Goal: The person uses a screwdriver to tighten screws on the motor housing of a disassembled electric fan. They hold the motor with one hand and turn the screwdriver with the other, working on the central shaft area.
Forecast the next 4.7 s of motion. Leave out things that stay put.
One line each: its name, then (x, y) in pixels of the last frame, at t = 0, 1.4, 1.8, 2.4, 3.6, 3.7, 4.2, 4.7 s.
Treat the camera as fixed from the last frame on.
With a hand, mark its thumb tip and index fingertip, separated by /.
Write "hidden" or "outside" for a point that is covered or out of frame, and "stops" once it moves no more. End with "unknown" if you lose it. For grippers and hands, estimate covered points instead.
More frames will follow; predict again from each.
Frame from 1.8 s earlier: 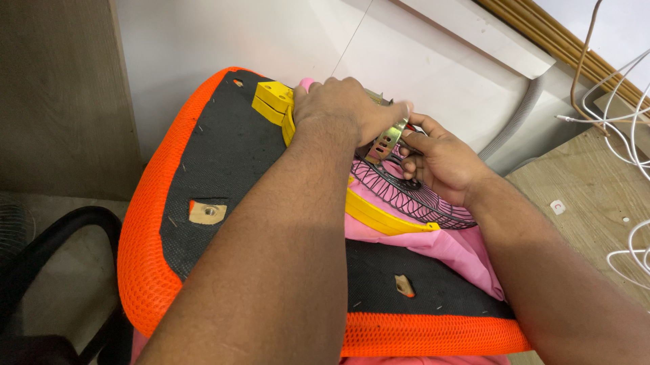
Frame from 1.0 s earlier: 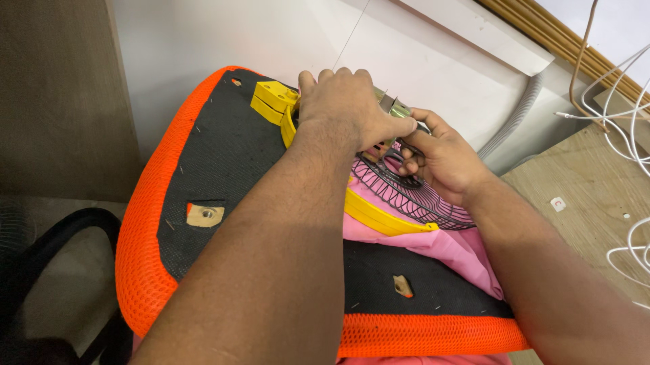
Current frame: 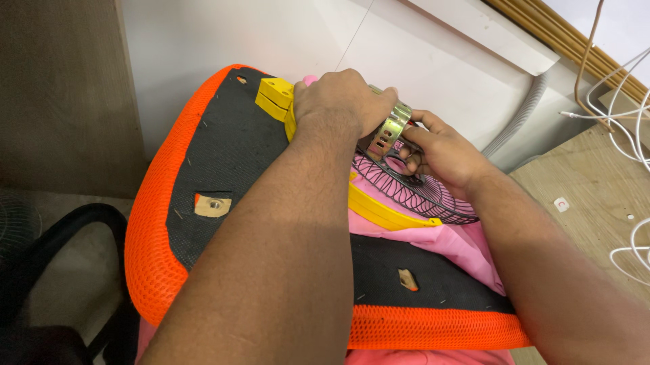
metal fan motor: (386, 127) (397, 117) (384, 130) (382, 130) (384, 131) (383, 131) (389, 138) (401, 120)
red and black screwdriver: (412, 124) (401, 100) hidden hidden (393, 97) (395, 100) stops
left hand: (390, 94)/(358, 108) (401, 109)/(364, 118) (384, 92)/(353, 93) (373, 92)/(357, 105) (411, 130)/(376, 108) (411, 130)/(380, 111) (416, 110)/(378, 101) (412, 159)/(380, 113)
right hand: (404, 128)/(395, 122) (416, 139)/(408, 144) (403, 150)/(400, 153) (411, 135)/(396, 159) (407, 141)/(399, 148) (411, 137)/(397, 145) (418, 135)/(398, 147) (427, 128)/(402, 135)

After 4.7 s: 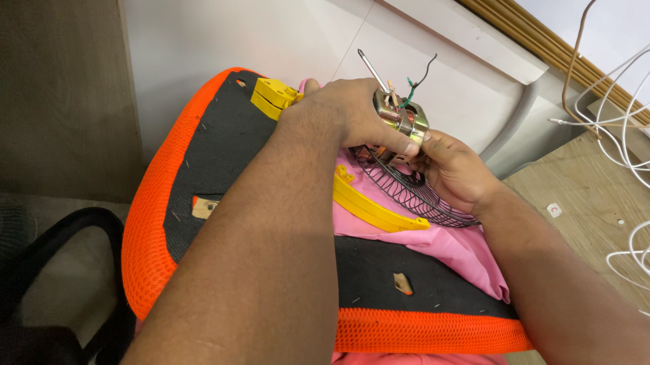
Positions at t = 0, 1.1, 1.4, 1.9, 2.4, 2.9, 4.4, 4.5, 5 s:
metal fan motor: (398, 124) (384, 136) stops
red and black screwdriver: (396, 104) hidden hidden hidden hidden hidden (417, 142) (416, 137) (418, 128)
long black screw: hidden hidden (421, 100) (397, 88) hidden hidden hidden hidden hidden
left hand: (409, 162)/(377, 117) (421, 69)/(414, 63) (431, 87)/(425, 73) (402, 95)/(406, 89) (413, 95)/(409, 98) (413, 99)/(396, 104) (409, 107)/(396, 107) (410, 103)/(394, 105) (395, 105)/(392, 106)
right hand: (424, 131)/(399, 138) (409, 137)/(402, 160) (408, 136)/(401, 160) (407, 135)/(400, 160) (406, 134)/(400, 160) (407, 136)/(401, 160) (425, 125)/(408, 140) (427, 121)/(410, 135) (433, 122)/(416, 118)

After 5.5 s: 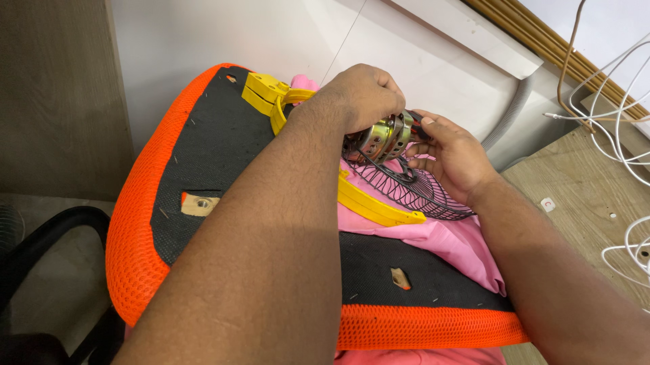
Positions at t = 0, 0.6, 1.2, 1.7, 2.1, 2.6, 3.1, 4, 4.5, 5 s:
red and black screwdriver: (413, 122) (412, 121) (411, 118) (409, 118) (410, 119) (409, 117) (404, 79) (396, 80) (426, 35) (397, 68)
long black screw: hidden (383, 90) (387, 97) (389, 103) (394, 100) (399, 89) stops
left hand: (396, 109)/(394, 109) (396, 109)/(396, 104) (409, 102)/(403, 96) (407, 81)/(391, 87) (408, 77)/(396, 84) (400, 96)/(389, 91) (399, 106)/(388, 109) stops
right hand: (427, 120)/(407, 117) (430, 119)/(411, 116) (431, 115)/(410, 113) (426, 116)/(405, 113) (426, 115)/(404, 114) (426, 115)/(406, 113) (454, 94)/(432, 85) (427, 109)/(418, 100) (471, 72)/(459, 66) (447, 89)/(428, 80)

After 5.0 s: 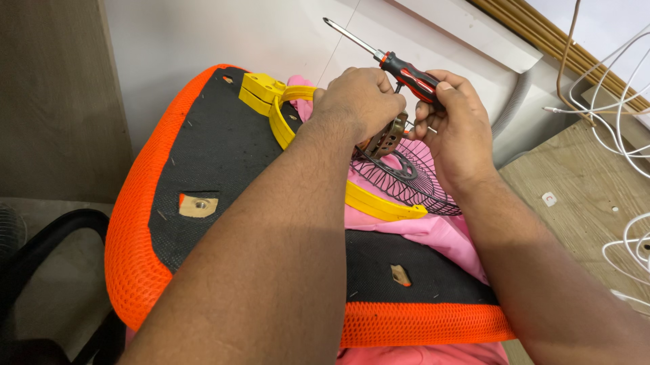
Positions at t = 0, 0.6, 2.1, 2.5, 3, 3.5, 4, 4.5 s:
red and black screwdriver: (395, 67) (412, 54) (401, 66) (398, 71) stops
right hand: (445, 86)/(426, 78) (457, 83)/(433, 73) (459, 80)/(435, 76) (457, 80)/(433, 84) (455, 83)/(432, 80) (453, 81)/(434, 82) (451, 81)/(439, 75) (454, 80)/(442, 81)

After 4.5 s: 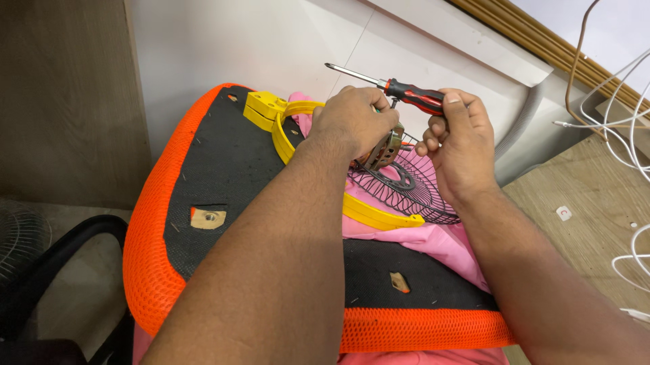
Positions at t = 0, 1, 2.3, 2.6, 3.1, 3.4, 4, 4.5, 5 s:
left hand: (393, 120)/(383, 121) (401, 138)/(385, 127) (394, 127)/(386, 121) (384, 114)/(387, 116) (382, 110)/(385, 116) (383, 109)/(385, 114) (381, 111)/(384, 116) (390, 109)/(384, 119) (391, 110)/(381, 120)
right hand: (453, 95)/(442, 96) (459, 100)/(446, 98) (464, 104)/(445, 104) (461, 104)/(448, 104) (461, 103)/(443, 101) (462, 101)/(446, 101) (460, 100)/(448, 102) (462, 102)/(443, 102) (468, 102)/(451, 104)

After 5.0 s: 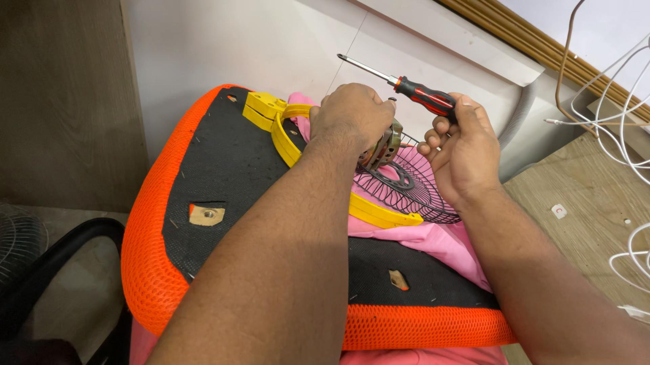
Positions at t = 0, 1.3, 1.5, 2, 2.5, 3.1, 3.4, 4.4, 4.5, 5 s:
metal fan motor: (379, 146) (381, 145) (382, 146) (382, 145) (384, 146) (383, 146) (384, 146) (391, 138) stops
red and black screwdriver: (407, 88) (404, 94) (401, 97) (393, 96) (399, 82) (405, 75) (395, 91) (385, 91) (387, 88) (392, 89)
left hand: (390, 107)/(380, 118) (391, 113)/(380, 114) (396, 113)/(384, 108) (389, 103)/(381, 113) (390, 107)/(380, 114) (402, 142)/(383, 116) (406, 141)/(385, 115) (406, 153)/(389, 116) (405, 157)/(389, 116) (399, 160)/(389, 116)
right hand: (466, 99)/(450, 101) (466, 98)/(446, 104) (463, 98)/(445, 103) (452, 98)/(438, 105) (459, 94)/(443, 96) (472, 68)/(455, 74) (451, 74)/(439, 81) (430, 87)/(425, 84) (433, 83)/(428, 79) (437, 87)/(430, 82)

